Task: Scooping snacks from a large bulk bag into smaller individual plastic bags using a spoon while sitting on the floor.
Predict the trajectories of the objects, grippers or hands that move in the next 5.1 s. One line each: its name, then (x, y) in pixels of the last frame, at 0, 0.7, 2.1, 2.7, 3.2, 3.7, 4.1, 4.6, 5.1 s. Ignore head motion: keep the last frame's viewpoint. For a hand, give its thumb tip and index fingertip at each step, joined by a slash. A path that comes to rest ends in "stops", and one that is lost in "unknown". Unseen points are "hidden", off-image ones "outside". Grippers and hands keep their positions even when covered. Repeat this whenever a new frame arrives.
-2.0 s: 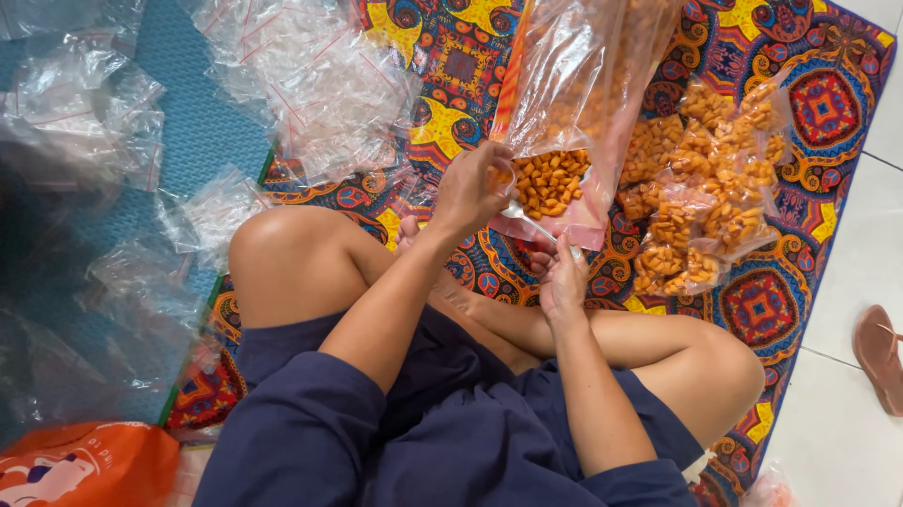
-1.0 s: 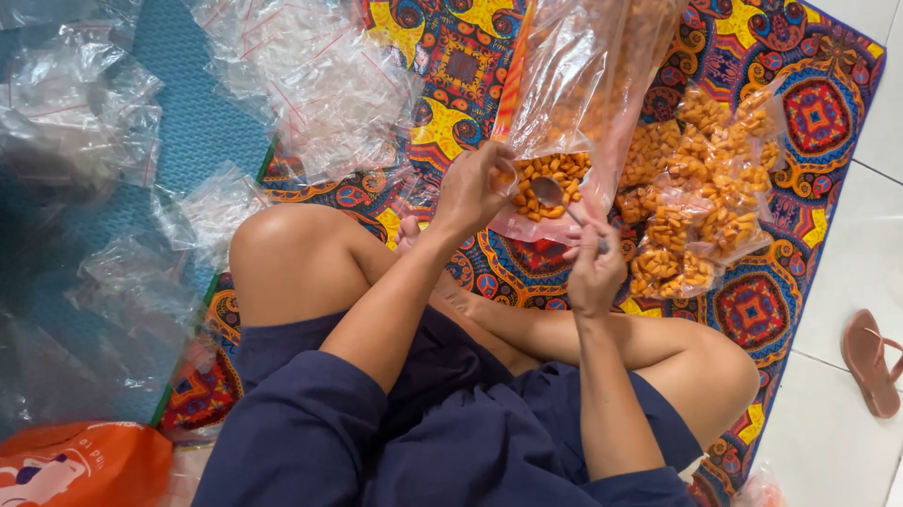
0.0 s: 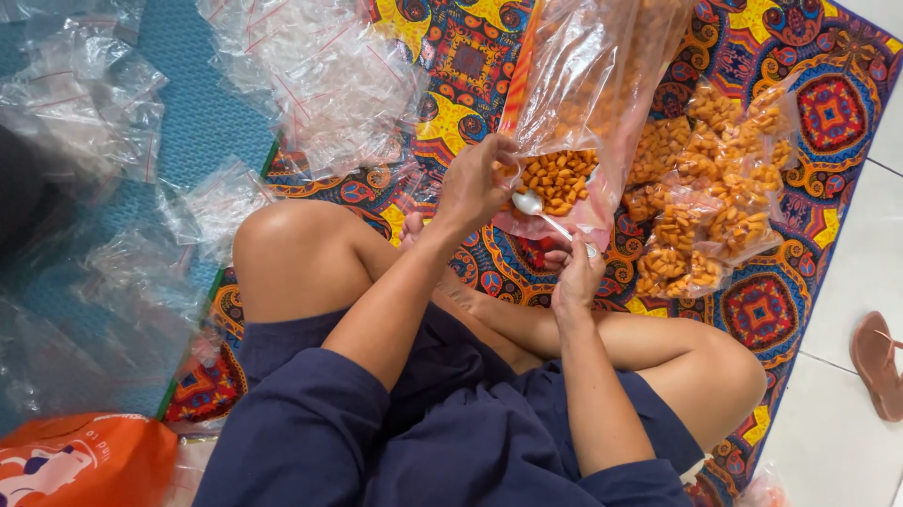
metal spoon: (547, 220) (541, 227) (548, 228) (537, 232) (583, 193) (552, 218) (534, 222) (532, 221) (580, 196)
right hand: (578, 235)/(571, 229) (565, 236)/(557, 232) (567, 243)/(559, 239) (566, 244)/(560, 242) (631, 222)/(618, 212) (577, 237)/(566, 229) (549, 235)/(542, 226) (559, 238)/(554, 234) (628, 225)/(619, 216)

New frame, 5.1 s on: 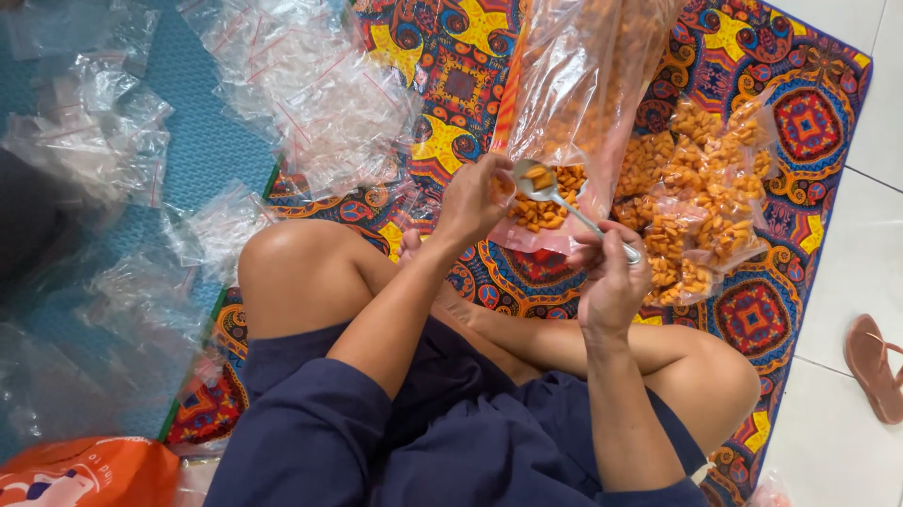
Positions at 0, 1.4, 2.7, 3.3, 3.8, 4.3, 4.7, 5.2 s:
metal spoon: (569, 207) (530, 236) (530, 224) (524, 229) (584, 213) (570, 217) (547, 224) hidden
left hand: (512, 204)/(510, 169) (513, 202)/(511, 162) (514, 196)/(506, 160) (513, 194)/(505, 155) (519, 208)/(515, 165) (520, 203)/(516, 165) (524, 201)/(516, 166) (538, 213)/(528, 169)
right hand: (615, 234)/(607, 225) (560, 250)/(551, 244) (546, 240)/(539, 232) (547, 244)/(541, 238) (619, 243)/(613, 231) (590, 246)/(584, 236) (559, 242)/(556, 231) (547, 258)/(544, 245)

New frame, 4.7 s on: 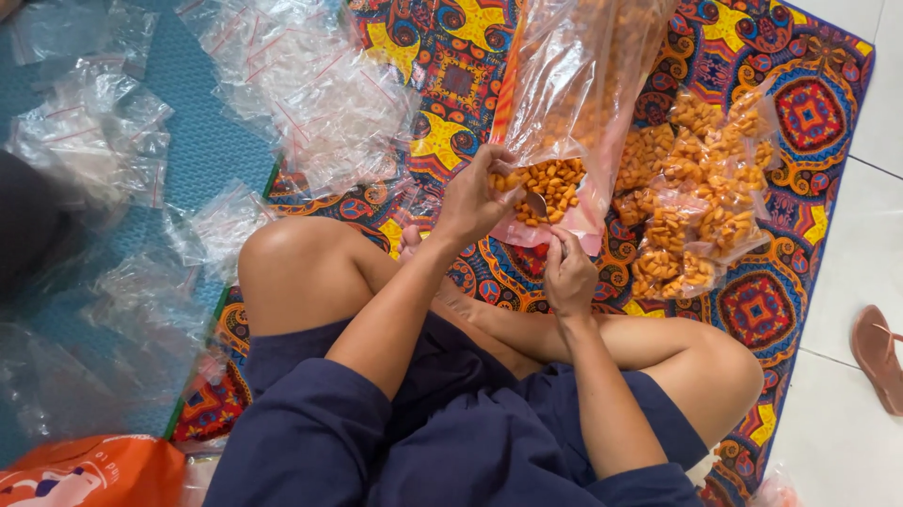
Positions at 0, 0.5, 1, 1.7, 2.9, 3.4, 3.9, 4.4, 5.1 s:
small clear zip bag with snacks: (504, 182) (510, 188) (547, 205) (548, 207) (549, 217) (537, 227) (538, 230) (537, 227) (543, 214)
left hand: (521, 196)/(512, 160) (534, 206)/(524, 163) (584, 227)/(547, 182) (553, 230)/(544, 194) (557, 212)/(552, 190) (546, 218)/(544, 208) (547, 213)/(546, 209) (547, 200)/(543, 211) (545, 189)/(543, 189)
right hand: (558, 236)/(554, 225) (545, 253)/(543, 240) (531, 237)/(544, 193) (566, 214)/(554, 185) (550, 212)/(553, 202) (550, 216)/(554, 215) (546, 222)/(553, 219) (549, 213)/(549, 215) (526, 225)/(538, 211)

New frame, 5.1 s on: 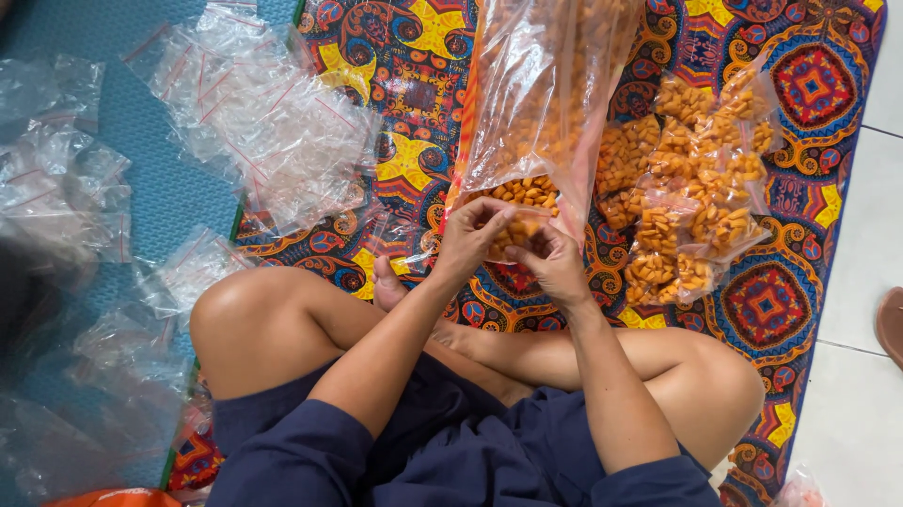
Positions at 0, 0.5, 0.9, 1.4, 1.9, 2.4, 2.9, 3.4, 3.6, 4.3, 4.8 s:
small clear zip bag with snacks: (515, 235) (515, 242) (513, 234) (519, 242) (534, 259) (548, 267) (544, 272) (543, 275) (542, 274) (518, 260) (509, 244)
left hand: (513, 209)/(513, 208) (525, 218)/(519, 211) (516, 207)/(511, 204) (520, 215)/(513, 211) (535, 240)/(529, 228) (546, 257)/(547, 248) (555, 264)/(555, 251) (551, 267)/(551, 257) (553, 273)/(552, 260) (530, 254)/(524, 253) (508, 225)/(504, 225)
right hand: (498, 247)/(510, 231) (508, 239)/(511, 240) (506, 244)/(511, 231) (502, 252)/(512, 232) (560, 245)/(561, 238) (579, 260)/(576, 257) (566, 257)/(567, 258) (553, 264)/(556, 261) (551, 263)/(552, 265) (650, 206)/(664, 170) (713, 222)/(723, 189)

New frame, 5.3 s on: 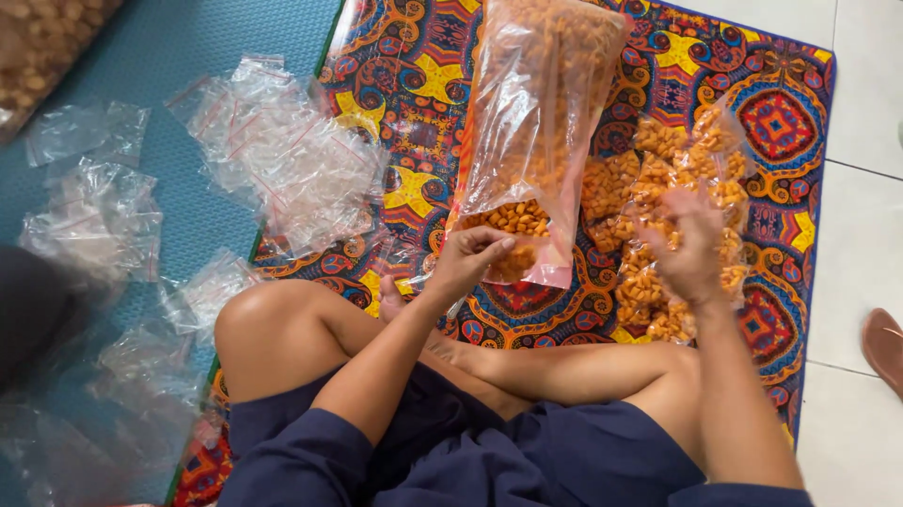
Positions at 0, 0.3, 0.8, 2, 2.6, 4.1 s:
small clear zip bag with snacks: (512, 258) (526, 280) (530, 276) (703, 223) (719, 259) (719, 259)
small empty clear zip bag: (401, 258) (401, 258) (401, 258) hidden (517, 275) (522, 286)
left hand: (517, 244)/(518, 242) (526, 279)/(526, 276) (528, 264)/(531, 269) (417, 250)/(415, 255) (525, 270)/(521, 225) (532, 304)/(525, 264)
right hand: (640, 232)/(662, 197) (532, 279)/(533, 276) (543, 278)/(550, 280) (694, 233)/(718, 223) (516, 325)/(508, 286) (538, 284)/(543, 275)

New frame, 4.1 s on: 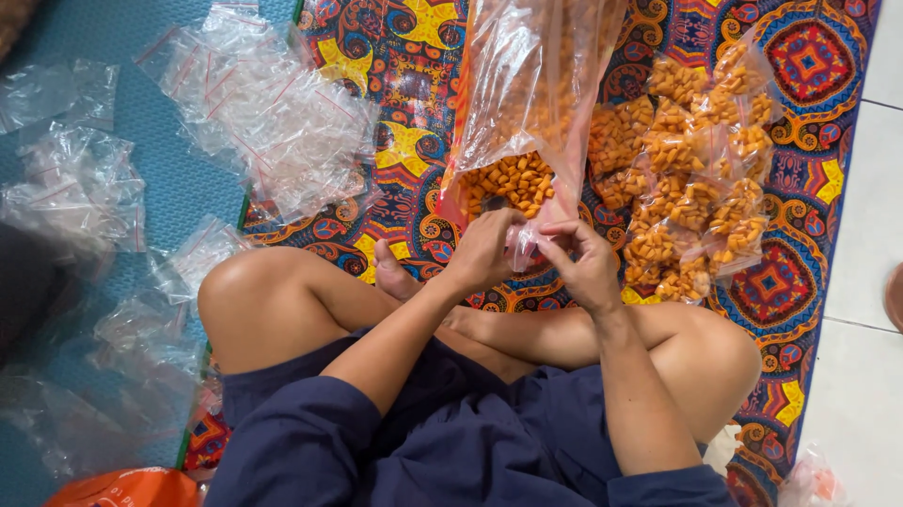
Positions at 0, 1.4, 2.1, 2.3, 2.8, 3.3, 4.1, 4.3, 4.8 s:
metal spoon: (459, 264) (459, 264) (459, 264) (459, 264) (459, 264) hidden hidden hidden (525, 231)
small empty clear zip bag: (521, 245) (510, 227) (519, 242) (514, 240) (518, 244) (481, 206) (472, 192) (469, 191) (460, 198)
left hand: (532, 265)/(525, 223) (526, 237)/(513, 204) (542, 258)/(537, 215) (543, 257)/(536, 198) (552, 270)/(546, 210) (520, 215)/(496, 164) (512, 202)/(496, 160) (508, 200)/(491, 158) (501, 204)/(484, 162)
right hand: (537, 242)/(543, 233) (534, 236)/(532, 218) (505, 240)/(505, 222) (510, 235)/(509, 221) (493, 232)/(491, 255) (457, 289)/(460, 279) (479, 251)/(470, 251) (514, 231)/(506, 226) (547, 224)/(552, 211)

